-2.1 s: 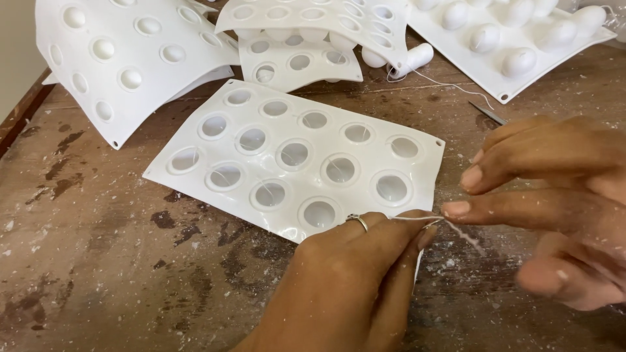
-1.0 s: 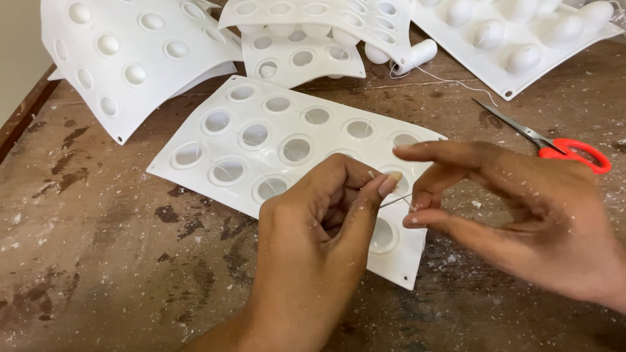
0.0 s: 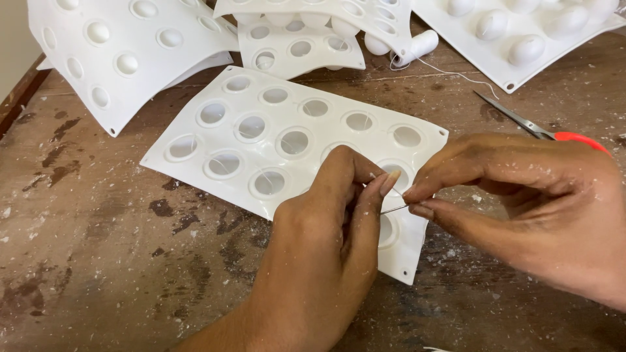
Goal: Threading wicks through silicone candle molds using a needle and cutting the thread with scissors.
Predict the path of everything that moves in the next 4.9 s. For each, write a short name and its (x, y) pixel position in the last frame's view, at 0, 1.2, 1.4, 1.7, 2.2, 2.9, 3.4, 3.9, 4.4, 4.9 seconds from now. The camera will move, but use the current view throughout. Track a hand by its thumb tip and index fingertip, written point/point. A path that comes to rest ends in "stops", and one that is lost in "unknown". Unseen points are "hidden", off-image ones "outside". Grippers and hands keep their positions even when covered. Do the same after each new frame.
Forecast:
white silicone mold with 15 cavities: (293, 152) (287, 152) (285, 134) (294, 126) (296, 127) (292, 125) (301, 127) (306, 134) stops
long metal needle: (393, 210) (415, 139) (400, 160) (375, 230) (368, 218) (364, 210) (365, 200) (351, 152) (347, 146) (347, 159)
short white wick: (399, 196) (401, 215) (401, 218) (397, 288) (387, 268) (377, 253) (376, 239) (368, 206) (383, 207) (367, 210)
left hand: (384, 189)/(370, 196) (299, 229)/(317, 195) (326, 169)/(328, 177) (316, 133)/(328, 158) (310, 134)/(323, 164) (315, 148)/(321, 139) (319, 163)/(346, 130) (344, 183)/(365, 145) (354, 202)/(372, 144) (336, 197)/(369, 154)
right hand: (433, 214)/(413, 189) (440, 171)/(419, 152) (452, 223)/(431, 201) (430, 289)/(412, 259) (411, 265)/(392, 247) (394, 248)/(385, 243) (395, 239)/(380, 230) (376, 210)/(366, 200) (388, 202)/(381, 195) (408, 177)/(394, 165)

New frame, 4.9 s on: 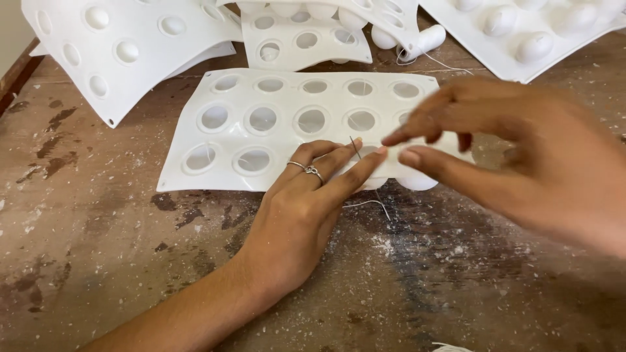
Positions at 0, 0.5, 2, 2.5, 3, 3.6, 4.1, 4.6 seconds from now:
long metal needle: (356, 150) (357, 155) (388, 161) (387, 153) (391, 149) hidden hidden hidden
short white wick: (376, 202) (376, 201) hidden hidden hidden (361, 170) stops
left hand: (343, 189)/(380, 144) (341, 194)/(375, 158) (355, 192)/(364, 181) (344, 182)/(354, 160) (345, 184)/(355, 163) (368, 213)/(358, 179) (420, 297)/(429, 267) (425, 341)/(453, 328)
right hand: (418, 169)/(403, 156) (358, 150)/(354, 149) (381, 181)/(381, 171) (376, 164)/(369, 151) (371, 160)/(368, 149) (454, 173)/(454, 154) unknown

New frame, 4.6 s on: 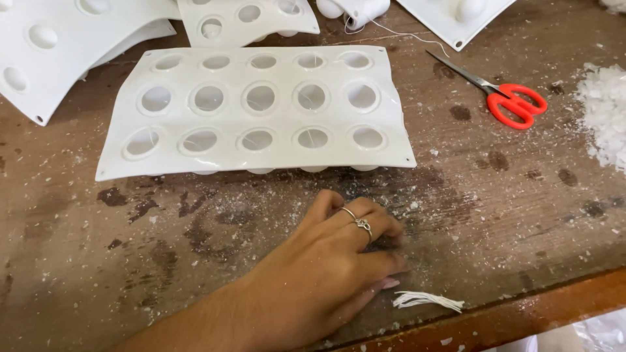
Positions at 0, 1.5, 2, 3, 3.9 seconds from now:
long metal needle: hidden (242, 86) (292, 191) (360, 336) hidden
short white wick: hidden hidden hidden (423, 237) (355, 271)
bundle of cut white wicks: (428, 300) (428, 300) (428, 300) (410, 275) (407, 289)
left hand: (379, 289)/(402, 273) (229, 94)/(242, 78) outside/(376, 339) (375, 338)/(351, 351) (351, 336)/(336, 346)
right hand: (612, 222)/(590, 230) (392, 184)/(382, 203) (412, 290)/(398, 290) (445, 224)/(433, 212) (382, 278)/(371, 257)

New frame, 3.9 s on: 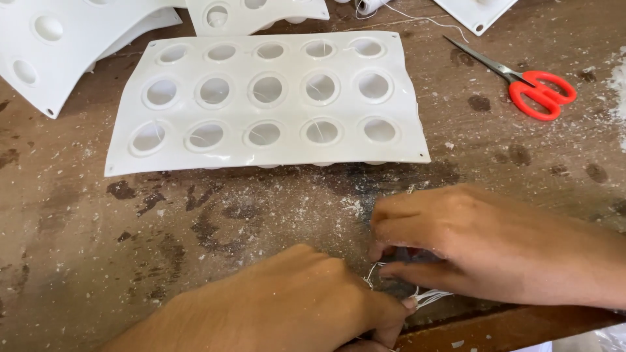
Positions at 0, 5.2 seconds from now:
short white wick: (372, 272) (363, 306)
bundle of cut white wicks: (430, 296) (454, 314)
left hand: (369, 343)/outside (375, 292)/(371, 214)

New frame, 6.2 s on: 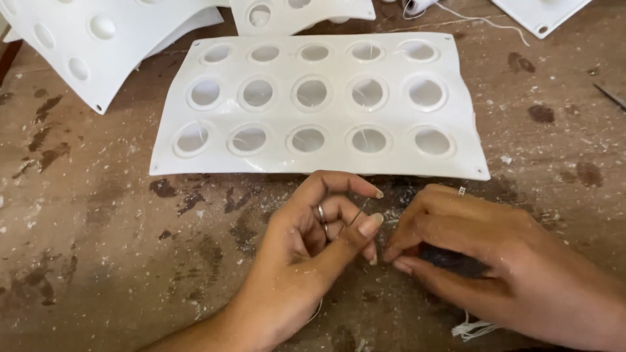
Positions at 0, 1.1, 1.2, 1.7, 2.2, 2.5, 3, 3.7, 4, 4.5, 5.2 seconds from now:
long metal needle: (354, 220) (304, 176) (307, 177) (318, 184) (327, 190) (333, 194) (332, 202) (364, 209) (374, 208) (381, 213) (379, 216)
short white wick: (317, 311) (339, 302) (352, 342) (360, 295) (367, 254) (384, 223) (396, 233) (418, 253) (422, 249) (385, 213) (383, 213)
left hand: (376, 230)/(377, 201) (319, 184)/(351, 208) (338, 190)/(364, 219) (355, 187)/(376, 229) (335, 199)/(373, 200) (341, 207)/(371, 188) (359, 213)/(350, 219) (365, 224)/(387, 246) (370, 224)/(398, 240) (372, 233)/(397, 235) (375, 234)/(398, 231)
right hand: (408, 281)/(392, 263) (341, 303)/(344, 307) (336, 326)/(352, 336) (326, 332)/(316, 329) (376, 236)/(368, 225) (399, 206)/(389, 192) (380, 229)/(366, 176) (398, 221)/(393, 218) (404, 218)/(392, 216) (401, 221)/(385, 219) (400, 221)/(389, 218)

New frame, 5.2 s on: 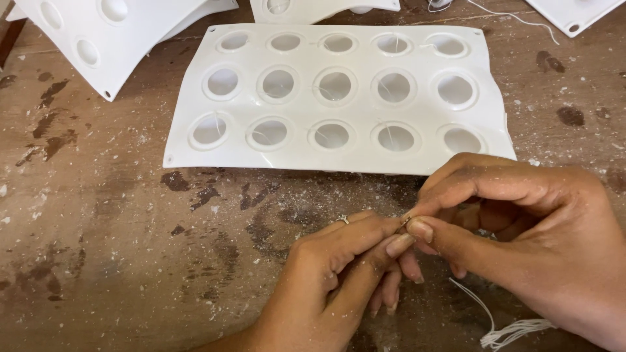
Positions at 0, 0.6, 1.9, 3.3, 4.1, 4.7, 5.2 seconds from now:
white silicone mold with 15 cavities: (335, 94) (335, 94) (335, 94) (362, 88) stops
long metal needle: (403, 224) hidden hidden (511, 160) (508, 152) stops
short white wick: (408, 221) (436, 237) (387, 235) (556, 198) (557, 184) (563, 181) (563, 184)
left hand: (399, 245)/(424, 241) (404, 265)/(426, 256) (398, 289)/(406, 275) (481, 76)/(469, 110) (486, 82)/(466, 120) stops
right hand: (427, 230)/(415, 226) (428, 251)/(424, 236) (454, 301)/(424, 232) (585, 228)/(547, 201) (595, 205)/(559, 182) (614, 204)/(577, 178) (605, 204)/(572, 179)

